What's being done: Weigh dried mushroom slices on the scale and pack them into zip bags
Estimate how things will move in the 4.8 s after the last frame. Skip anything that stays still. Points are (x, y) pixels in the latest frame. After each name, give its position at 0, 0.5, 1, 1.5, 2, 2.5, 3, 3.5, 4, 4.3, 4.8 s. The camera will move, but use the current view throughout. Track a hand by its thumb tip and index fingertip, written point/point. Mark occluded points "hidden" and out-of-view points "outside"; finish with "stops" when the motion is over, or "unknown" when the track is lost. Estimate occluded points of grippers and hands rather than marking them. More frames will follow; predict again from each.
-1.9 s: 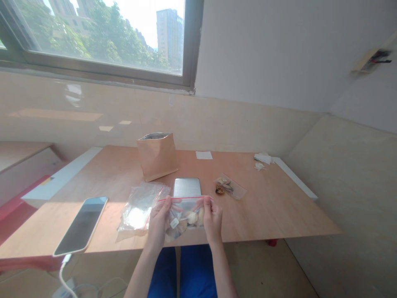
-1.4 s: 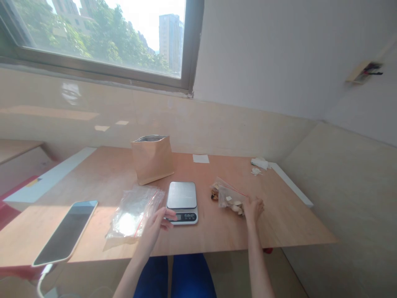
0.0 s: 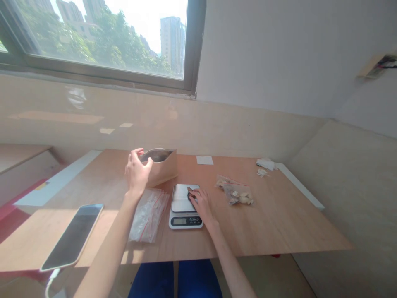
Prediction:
kraft paper pouch with red label: (159, 167) (166, 187) (167, 191) (167, 187) (167, 184) (158, 167) (155, 162) stops
handful of dried mushroom slices: hidden hidden hidden hidden (177, 195) (190, 196) (184, 199) (189, 201) (189, 201) stops
left hand: (150, 158)/(143, 149) (158, 206)/(161, 201) (163, 211)/(165, 206) (161, 203)/(164, 199) (163, 194)/(166, 191) (146, 151)/(145, 153) (177, 199)/(181, 193) (182, 202)/(184, 196) (189, 206)/(189, 192) (188, 205)/(189, 201) (184, 201)/(182, 200)
right hand: (191, 195)/(188, 193) (168, 201)/(163, 199) (159, 192)/(154, 191) (175, 207)/(165, 203) (183, 200)/(176, 201) (193, 202)/(192, 199) (187, 201)/(186, 198) (193, 200)/(192, 198) (192, 201)/(190, 200) (196, 200)/(192, 199) (200, 191)/(194, 193)

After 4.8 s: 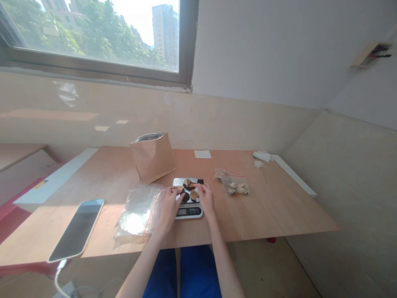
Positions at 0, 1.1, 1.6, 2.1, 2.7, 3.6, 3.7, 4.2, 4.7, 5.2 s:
clear zip bag with red seal: hidden hidden hidden hidden (145, 206) (153, 206) (148, 203) (128, 176) hidden hidden
narrow dark mushroom slice: (200, 182) (223, 207) (196, 185) (195, 189) stops
right hand: (199, 183)/(193, 186) (222, 207)/(220, 204) (196, 186)/(200, 183) (206, 187)/(203, 187) (166, 211)/(160, 214) (185, 201)/(180, 206) (194, 200)/(187, 206) (213, 208)/(207, 214) (212, 209)/(205, 215) (198, 189)/(197, 189)

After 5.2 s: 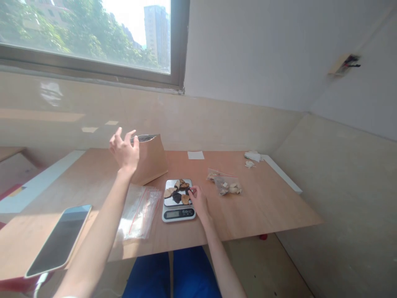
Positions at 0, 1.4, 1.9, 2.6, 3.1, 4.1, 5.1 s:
kraft paper pouch with red label: (148, 160) (157, 185) (157, 184) (142, 160) stops
narrow dark mushroom slice: (189, 190) (203, 181) stops
broad dark mushroom slice: hidden hidden hidden (206, 208) (198, 201) (192, 218) (217, 205)
left hand: (136, 139)/(136, 134) (155, 205)/(154, 208) (152, 201)/(152, 204) (127, 159)/(120, 152) (187, 205)/(189, 196) (187, 231)/(193, 217) (194, 196)/(194, 185)
right hand: (190, 190)/(189, 191) (150, 190)/(148, 182) (158, 198)/(156, 190) (202, 204)/(207, 207) (196, 200)/(196, 198) (188, 215)/(185, 212) (216, 203)/(213, 202)

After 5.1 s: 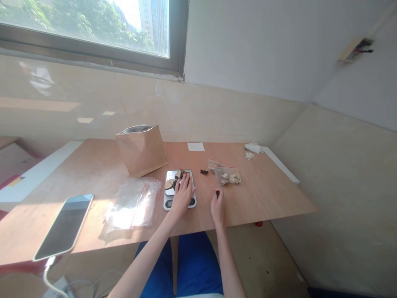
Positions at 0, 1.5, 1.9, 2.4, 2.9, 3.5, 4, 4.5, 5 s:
clear zip bag with red seal: hidden (126, 207) (126, 207) (126, 207) (125, 209) (117, 200) (147, 197) (147, 196) (156, 189)
narrow dark mushroom slice: (204, 172) (204, 172) (203, 173) (175, 172) (170, 176) stops
broad dark mushroom slice: (218, 194) hidden hidden (210, 189) stops
left hand: (195, 186)/(194, 175) (140, 208)/(133, 203) (140, 208)/(134, 204) (140, 208)/(134, 204) (139, 206)/(137, 209) (139, 204)/(139, 206) (137, 204)/(136, 214) (138, 191)/(140, 199) (150, 183)/(151, 191)
right hand: (217, 192)/(214, 191) (210, 182)/(208, 177) (205, 174)/(199, 174) (175, 174)/(169, 171) (166, 185)/(160, 188) (141, 199)/(132, 197) (166, 188)/(163, 190) (187, 186)/(185, 179) (189, 182)/(187, 179)

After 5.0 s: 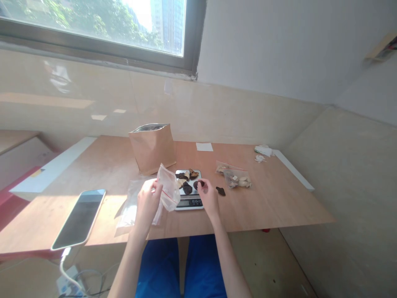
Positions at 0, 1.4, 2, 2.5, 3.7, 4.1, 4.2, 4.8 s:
small clump of brown mushroom slices: (193, 175) (193, 175) (193, 175) (187, 173) (187, 164) stops
handful of dried mushroom slices: (187, 188) (178, 183) (167, 195) (171, 198) (167, 193) (169, 192) (168, 190) (164, 191)
left hand: (161, 182)/(162, 190) (162, 186)/(165, 191) (155, 186)/(155, 195) (160, 186)/(162, 188) (158, 185)/(161, 187) (161, 185)/(164, 184) (161, 186)/(165, 186) (156, 188)/(156, 195)
right hand: (199, 183)/(197, 180) (186, 175)/(181, 168) (178, 194)/(174, 191) (177, 170)/(174, 165) (183, 173)/(180, 174) (180, 165)/(178, 171) (175, 167)/(173, 173) (188, 162)/(185, 157)

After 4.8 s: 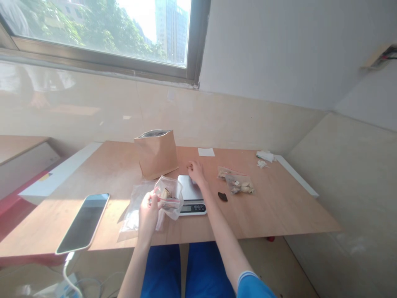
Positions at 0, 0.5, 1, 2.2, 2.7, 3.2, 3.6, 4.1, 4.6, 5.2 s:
clear zip bag with red seal: (169, 197) (170, 196) (174, 197) (187, 208) (186, 210) (188, 211) (190, 211) (186, 214) stops
handful of dried mushroom slices: (167, 196) (169, 195) (172, 195) (188, 209) (188, 213) (189, 212) (191, 214) (186, 217) stops
left hand: (159, 192)/(159, 200) (160, 191)/(160, 201) (165, 191)/(168, 194) (170, 198)/(172, 199) (163, 198)/(168, 198) (162, 198)/(166, 200) (172, 199)/(175, 201) (169, 202)/(168, 200) (174, 205)/(173, 202) (176, 206)/(176, 204)
right hand: (190, 167)/(187, 163) (192, 169)/(190, 166) (184, 169)/(180, 169) (211, 193)/(199, 197) (217, 192)/(208, 197) (218, 194)/(208, 200) (213, 193)/(207, 199) (210, 198)/(206, 201) (202, 201)/(202, 200) (199, 205)/(198, 205)

